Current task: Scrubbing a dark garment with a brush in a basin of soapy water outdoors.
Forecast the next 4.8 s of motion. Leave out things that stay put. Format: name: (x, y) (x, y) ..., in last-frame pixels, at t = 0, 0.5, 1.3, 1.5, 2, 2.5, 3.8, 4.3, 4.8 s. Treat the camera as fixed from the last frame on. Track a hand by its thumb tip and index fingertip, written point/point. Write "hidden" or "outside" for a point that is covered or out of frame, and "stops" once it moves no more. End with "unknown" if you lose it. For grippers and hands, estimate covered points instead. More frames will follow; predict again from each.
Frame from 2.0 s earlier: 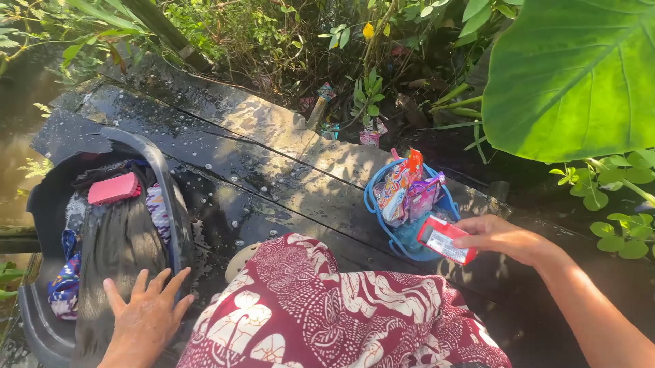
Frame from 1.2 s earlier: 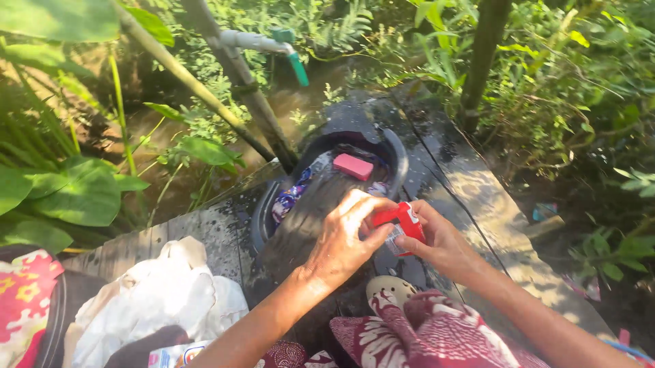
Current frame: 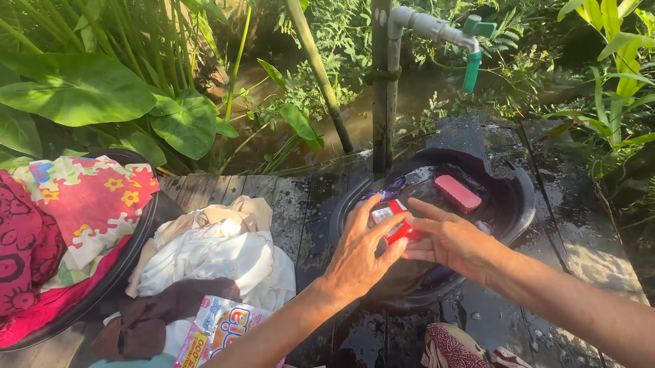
red and white soap wrapper: (395, 222) (408, 221) (407, 223) (407, 222) (409, 214) (401, 203) (402, 231) (393, 244) (400, 238)
red soap bar: hidden hidden hidden hidden (415, 245) (408, 235) (424, 260) (461, 253) (445, 277)
left hand: (403, 238)/(406, 214) (404, 224)/(402, 216) (386, 197)/(390, 205) (393, 197)/(397, 208) (404, 203)/(407, 212) (384, 185)/(392, 192) (395, 197)/(405, 198) (393, 187)/(382, 196) (382, 184)/(377, 198)
right hand: (410, 221)/(408, 201) (412, 222)/(413, 216) (415, 235)/(423, 198) (418, 224)/(418, 203) (397, 234)/(410, 203) (389, 231)/(392, 195) (409, 266)/(403, 228) (446, 230)/(431, 230) (431, 253)/(410, 248)

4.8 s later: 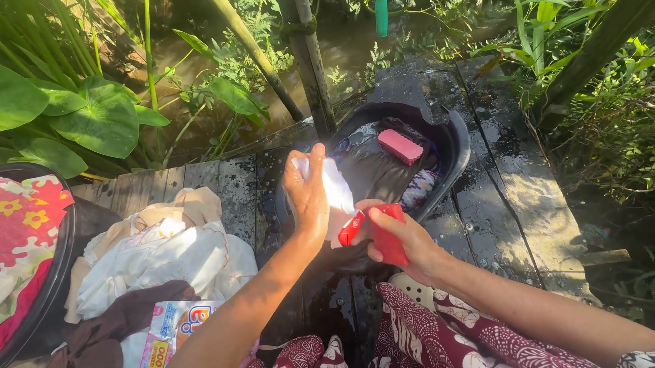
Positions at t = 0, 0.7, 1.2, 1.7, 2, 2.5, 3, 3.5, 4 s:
red and white soap wrapper: (341, 204) (387, 214) (398, 215) (351, 211) (345, 215) (374, 226) (368, 216) (368, 243) outside
red soap bar: (389, 234) (397, 230) (400, 241) (413, 230) (412, 236) (408, 234) (403, 223) (398, 249) outside
left hand: (314, 151)/(313, 166) (402, 240)/(398, 215) (379, 226)/(398, 202) (350, 203)/(359, 209) (353, 192)/(352, 220) (364, 193)/(379, 239) (357, 215)/(364, 210) (360, 223)/(372, 210) (342, 215)/(349, 212)
right hand: (371, 214)/(353, 211) (387, 215)/(388, 207) (393, 209)/(387, 204) (395, 215)/(395, 202) (394, 222)/(396, 209) (389, 205)/(382, 212) (384, 222)/(378, 207) (380, 247)/(373, 226) outside

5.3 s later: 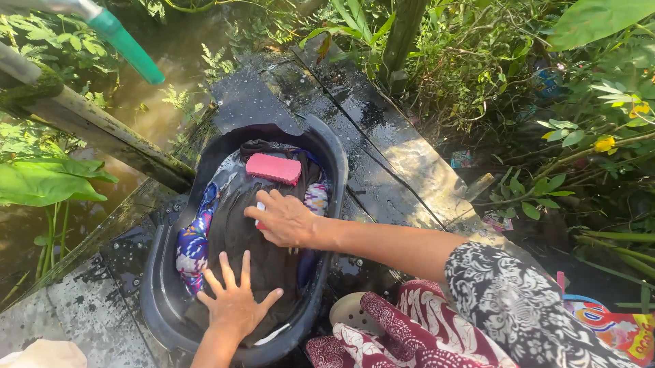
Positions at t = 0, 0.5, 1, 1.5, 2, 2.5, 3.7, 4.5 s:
red soap bar: (261, 221) hidden hidden hidden hidden (266, 200) (242, 254) (239, 239)
dark olive garment: (251, 250) (248, 235) (254, 242) (244, 236) (242, 234) (244, 267) (255, 278) (252, 272)
left hand: (280, 288)/(245, 254) (279, 272)/(245, 242) (254, 286)/(253, 274) (247, 364)/(243, 354) outside/(261, 339) outside/(248, 344) outside/(266, 363) outside/(266, 340)
right hand: (262, 227)/(251, 212) (256, 218)/(242, 204) (251, 204)/(260, 194) (244, 299)/(241, 290) (241, 268)/(237, 269) (253, 197)/(257, 176) (237, 268)/(240, 256) (230, 247)/(237, 235)

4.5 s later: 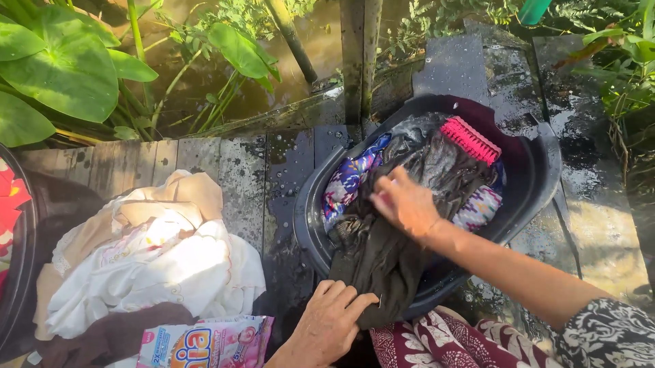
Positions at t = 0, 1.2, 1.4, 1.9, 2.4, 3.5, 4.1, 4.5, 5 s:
red soap bar: (383, 196) (508, 139) (392, 195) (393, 182) hidden (425, 190) (485, 139) hidden hidden
dark olive garment: (394, 235) (412, 207) (390, 233) (392, 226) (393, 231) (401, 235) (403, 207) (413, 194) (407, 207)
left hand: (349, 318)/(374, 298) (360, 266)/(342, 272) (363, 283)/(340, 282) (358, 298)/(341, 293) (379, 313)/(372, 283) (377, 245)/(360, 227) (375, 246)/(346, 231) (349, 267)/(340, 258) (346, 275)/(346, 278)
right hand: (371, 198)/(383, 192) (493, 99)/(502, 107) (384, 203)/(387, 182) (399, 191)/(394, 179) (389, 203)/(386, 190) (417, 208)/(406, 190) (467, 135)/(469, 131) (349, 233)/(357, 229) (344, 247)/(344, 245)

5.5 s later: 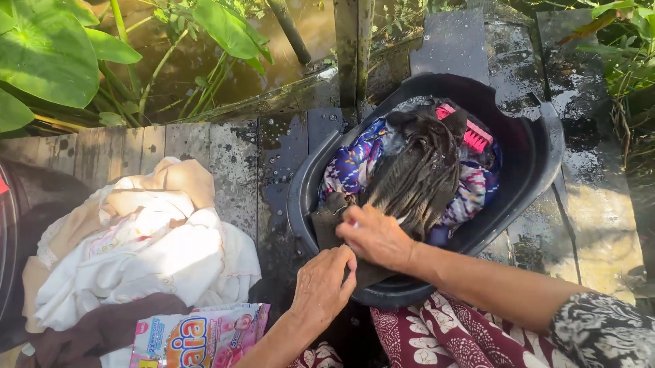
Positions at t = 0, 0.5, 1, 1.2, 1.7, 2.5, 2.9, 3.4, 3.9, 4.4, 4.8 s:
red soap bar: hidden hidden (441, 150) (450, 139) (405, 158) (365, 203) (423, 137) (456, 162) (437, 164) (412, 142) (394, 142)
dark olive garment: (406, 186) (409, 185) (399, 197) (394, 190) (392, 202) (404, 179) (404, 195) (406, 204) (359, 195) (366, 196) (368, 199)
left hand: (346, 268)/(348, 268) (352, 271)/(352, 255) (352, 251)/(349, 240) (335, 204)/(333, 188) (348, 278)/(340, 276) (321, 268)/(341, 263) (340, 226)/(327, 196) (352, 213)/(346, 229) (339, 250)/(299, 215) (330, 266)/(323, 236) (329, 265)/(328, 249)
right hand: (344, 235)/(344, 232) (356, 238)/(346, 234) (427, 158)/(439, 132) (435, 155)/(442, 122) (401, 164)/(401, 145) (369, 213)/(364, 195) (418, 151)/(413, 130) (432, 160)/(437, 144) (414, 159)/(430, 145) (404, 143)/(409, 130) (384, 154)/(388, 138)

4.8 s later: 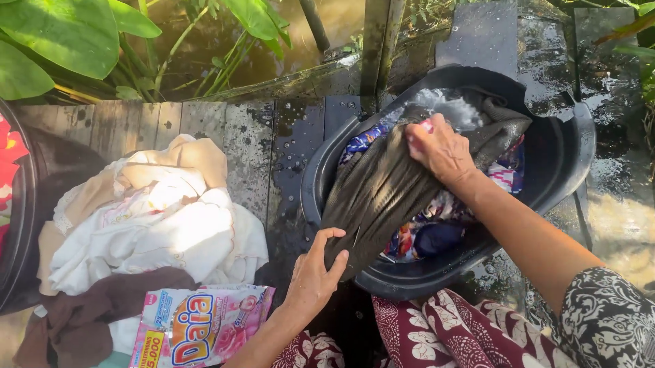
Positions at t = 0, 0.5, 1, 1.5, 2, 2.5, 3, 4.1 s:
red soap bar: (421, 132) (412, 137) (427, 137) (389, 177) (280, 246) (244, 250) (250, 255) (250, 255)
dark olive garment: (389, 189) (386, 193) (395, 188) (403, 189) (403, 189) (403, 189) (403, 189) (393, 188)
left hand: (344, 254)/(343, 238) (345, 253)/(345, 236) (346, 255)/(348, 241) (344, 208)/(343, 183) (275, 228)/(289, 224) (243, 246)/(230, 238) (351, 242)/(343, 215) (339, 270)/(359, 252)
right hand: (407, 145)/(412, 128) (409, 147)/(408, 132) (423, 139)/(429, 135) (395, 140)/(383, 150) (455, 135)/(446, 127) (530, 109)/(531, 88) (492, 143)/(500, 127) (421, 161)/(415, 125)

